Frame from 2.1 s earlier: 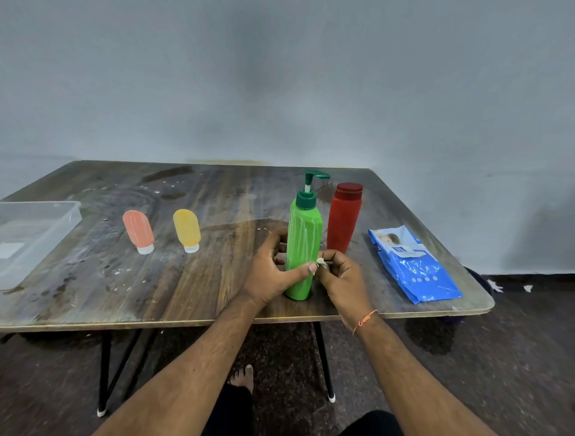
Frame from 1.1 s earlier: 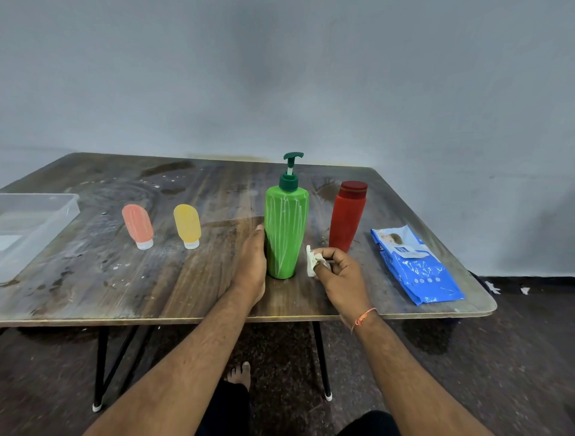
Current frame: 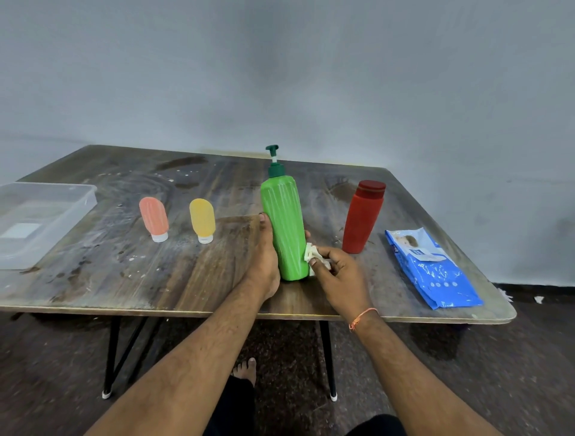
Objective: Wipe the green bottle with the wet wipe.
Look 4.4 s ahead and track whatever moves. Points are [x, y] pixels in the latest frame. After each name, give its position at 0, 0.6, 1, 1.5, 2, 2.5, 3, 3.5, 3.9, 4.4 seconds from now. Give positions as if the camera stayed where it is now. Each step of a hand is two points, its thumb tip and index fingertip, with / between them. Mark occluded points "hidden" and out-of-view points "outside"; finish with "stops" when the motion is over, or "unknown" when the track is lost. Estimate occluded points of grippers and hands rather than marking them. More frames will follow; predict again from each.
crumpled white wet wipe: [314, 257] [288, 275] [289, 275] [293, 269] [292, 270] [301, 266] [306, 265] [310, 257] [311, 259] [302, 264]
left hand: [264, 215]/[303, 226] [259, 214]/[298, 228] [266, 215]/[302, 230] [270, 217]/[304, 232] [275, 217]/[310, 236] [274, 216]/[311, 233] [268, 216]/[311, 233] stops
right hand: [312, 259]/[310, 248] [299, 281]/[289, 270] [299, 280]/[287, 271] [304, 272]/[291, 265] [306, 268]/[292, 265] [316, 266]/[303, 259] [318, 266]/[308, 258] [321, 265]/[312, 250] [317, 263]/[311, 253] [313, 269]/[304, 255]

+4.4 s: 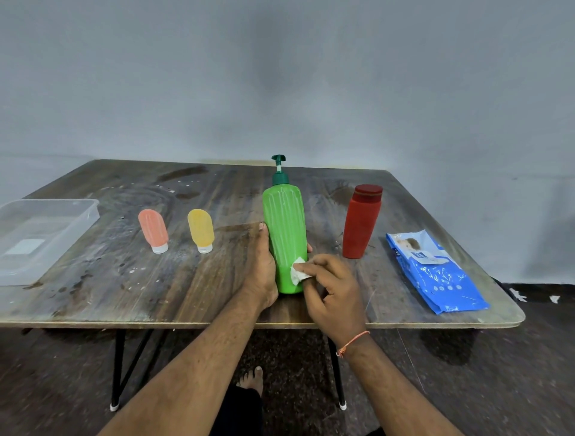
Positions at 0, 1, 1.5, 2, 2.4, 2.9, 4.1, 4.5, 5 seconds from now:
green pump bottle: [286, 232] [298, 232] [301, 232] [299, 232] [304, 233] [301, 232] [291, 232] [281, 230] [275, 229]
crumpled white wet wipe: [299, 271] [299, 268] [301, 272] [314, 259] [313, 258] [300, 262] [312, 248] [293, 266] [292, 270]
left hand: [263, 224]/[307, 239] [282, 227]/[313, 248] [284, 227]/[317, 249] [283, 227]/[313, 241] [288, 231]/[316, 245] [285, 230]/[315, 247] [270, 230]/[306, 239] [260, 225]/[304, 243] [253, 225]/[300, 239]
right hand: [311, 276]/[301, 263] [310, 275]/[303, 262] [303, 274]/[299, 262] [313, 262]/[316, 253] [312, 261]/[313, 250] [300, 264]/[296, 251] [311, 253]/[311, 243] [296, 267]/[293, 255] [294, 272]/[291, 261]

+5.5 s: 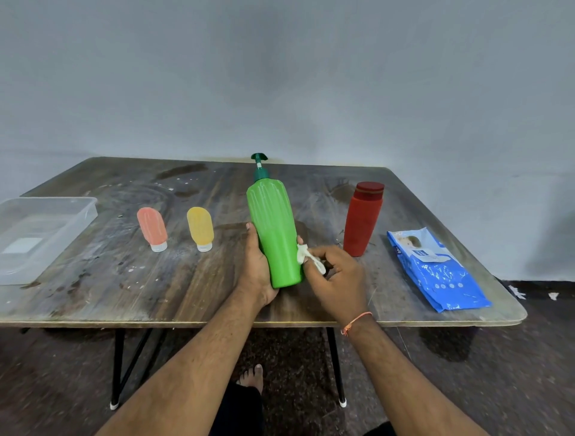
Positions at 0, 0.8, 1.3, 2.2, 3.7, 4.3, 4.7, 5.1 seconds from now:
green pump bottle: [274, 227] [294, 234] [297, 235] [303, 237] [303, 229] [301, 240] [301, 230] [306, 238]
crumpled white wet wipe: [308, 257] [317, 251] [319, 246] [320, 246] [291, 246] [289, 223] [292, 245] [298, 188]
left hand: [251, 223]/[297, 230] [274, 223]/[306, 238] [273, 225]/[305, 238] [284, 226]/[313, 239] [278, 232]/[314, 240] [277, 230]/[315, 245] [278, 225]/[316, 241] [287, 230]/[318, 251]
right hand: [308, 260]/[306, 256] [316, 253]/[315, 246] [319, 251]/[319, 239] [322, 250]/[320, 238] [301, 250]/[293, 241] [298, 230]/[290, 221] [296, 251]/[289, 247] [305, 192]/[300, 184]

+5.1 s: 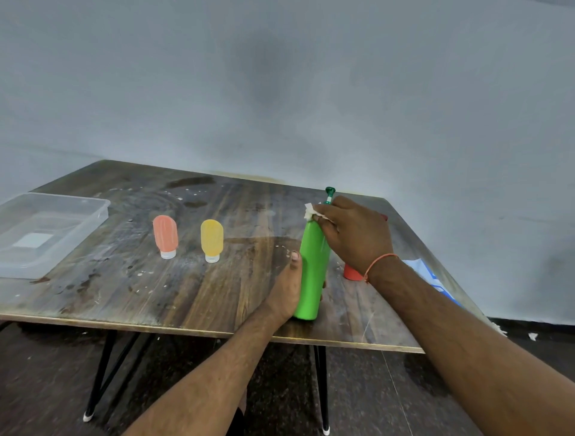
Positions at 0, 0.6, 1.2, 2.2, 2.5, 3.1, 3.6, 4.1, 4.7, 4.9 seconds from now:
crumpled white wet wipe: [312, 212] [307, 223] [297, 303] [306, 287] [303, 285] [302, 282] [311, 239] [311, 234] [313, 247] [323, 224]
left hand: [301, 250]/[323, 272] [294, 251]/[323, 275] [288, 244]/[326, 273] [287, 241]/[322, 265] [287, 242]/[315, 262] [284, 246]/[317, 260] [288, 247]/[321, 267] [289, 244]/[321, 267] [287, 246]/[318, 264] [293, 245]/[320, 269]
right hand: [318, 216]/[314, 208] [316, 229]/[306, 220] [304, 312]/[294, 305] [319, 291]/[306, 283] [317, 291]/[305, 280] [319, 287]/[309, 278] [324, 245]/[317, 236] [324, 239]/[318, 231] [327, 252]/[321, 243] [331, 229]/[330, 220]

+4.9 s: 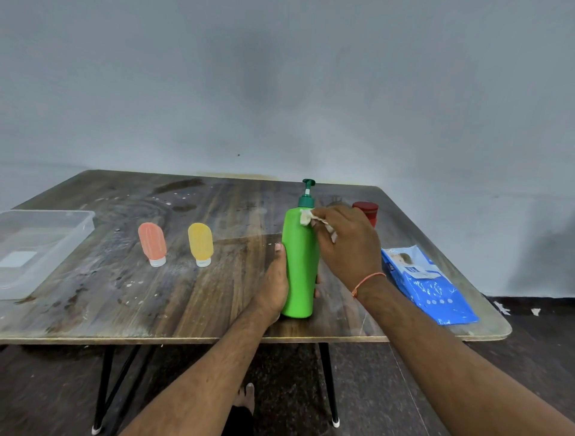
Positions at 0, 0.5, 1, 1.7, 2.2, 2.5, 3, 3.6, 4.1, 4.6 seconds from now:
green pump bottle: [301, 256] [300, 256] [292, 253] [295, 254] [299, 257] [299, 257] [296, 254] [307, 220] [304, 246] [302, 255]
crumpled white wet wipe: [311, 218] [313, 264] [310, 261] [315, 252] [323, 209] [321, 236] [311, 209] [271, 241] [288, 267] [293, 296]
left hand: [282, 242]/[313, 264] [278, 246]/[311, 258] [272, 243]/[312, 253] [275, 241]/[319, 258] [276, 242]/[320, 263] [277, 242]/[321, 265] [275, 242]/[305, 261] [293, 269]/[294, 254] [278, 256]/[307, 265] [281, 252]/[308, 270]
right hand: [319, 223]/[317, 214] [318, 269]/[316, 260] [314, 265]/[313, 256] [318, 257]/[317, 247] [323, 210]/[322, 204] [323, 240]/[323, 232] [314, 213]/[314, 206] [283, 250]/[278, 245] [301, 271]/[292, 264] [307, 299]/[294, 292]

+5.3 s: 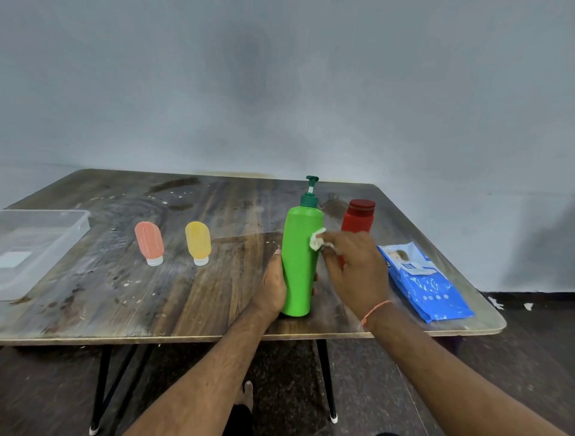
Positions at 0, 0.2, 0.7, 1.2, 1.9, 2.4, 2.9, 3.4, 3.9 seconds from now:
green pump bottle: [301, 254] [300, 253] [302, 246] [300, 248] [300, 247] [297, 245] [299, 249] [301, 244] [301, 240]
crumpled white wet wipe: [318, 240] [308, 289] [311, 288] [318, 285] [302, 284] [296, 258] [297, 228] [284, 271] [280, 258]
left hand: [276, 251]/[309, 267] [276, 254]/[303, 265] [293, 248]/[297, 243] [311, 256]/[297, 249] [274, 245]/[303, 256] [272, 244]/[302, 254] [275, 246]/[309, 258] [271, 243]/[304, 256] [268, 247]/[300, 257]
right hand: [330, 249]/[324, 239] [323, 295]/[312, 290] [311, 293]/[308, 284] [317, 288]/[315, 280] [312, 289]/[306, 282] [307, 262]/[301, 255] [309, 232]/[307, 224] [292, 278]/[289, 273] [286, 269]/[281, 260]

